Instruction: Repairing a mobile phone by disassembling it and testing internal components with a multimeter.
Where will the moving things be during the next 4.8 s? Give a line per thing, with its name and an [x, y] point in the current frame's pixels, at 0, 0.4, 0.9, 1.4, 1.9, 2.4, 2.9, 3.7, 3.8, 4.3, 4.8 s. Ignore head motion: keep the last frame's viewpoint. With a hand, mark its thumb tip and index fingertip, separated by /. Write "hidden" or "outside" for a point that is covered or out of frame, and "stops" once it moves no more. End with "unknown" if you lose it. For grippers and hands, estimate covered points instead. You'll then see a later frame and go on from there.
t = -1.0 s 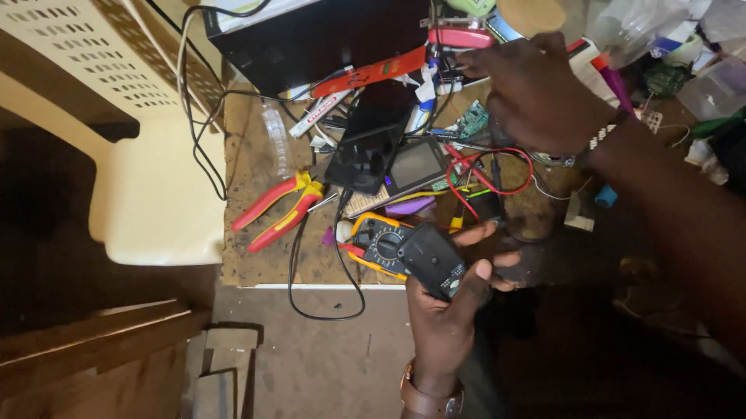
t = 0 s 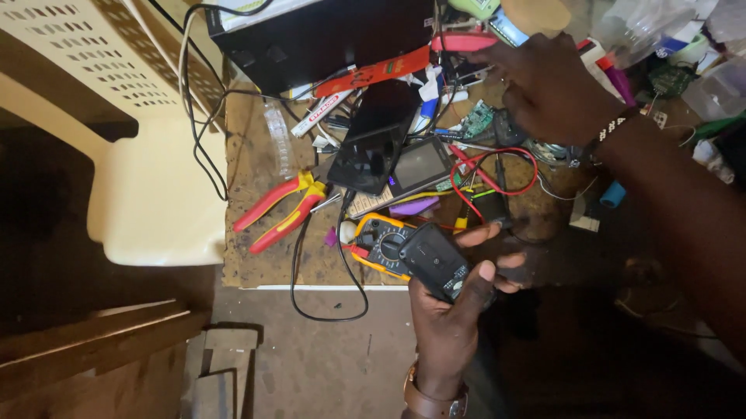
pink rectangular device: [463, 42] [470, 17] [466, 25] [462, 24] [470, 11] [465, 18] stops
black smartphone: [373, 137] [373, 137] [373, 137] [373, 137] [373, 137] [373, 137] [373, 137] [353, 133] stops
small blue and white tube: [428, 108] [428, 108] [428, 108] [428, 108] [428, 108] [428, 108] [435, 98] [397, 107] stops
right hand: [516, 91]/[475, 59] [502, 91]/[463, 32] [495, 92]/[465, 58] [519, 84]/[474, 40] [490, 85]/[466, 17] [485, 100]/[434, 51] [483, 104]/[449, 63] [459, 109]/[410, 88] [474, 87]/[433, 60] [462, 95]/[436, 45] [446, 124]/[430, 49]

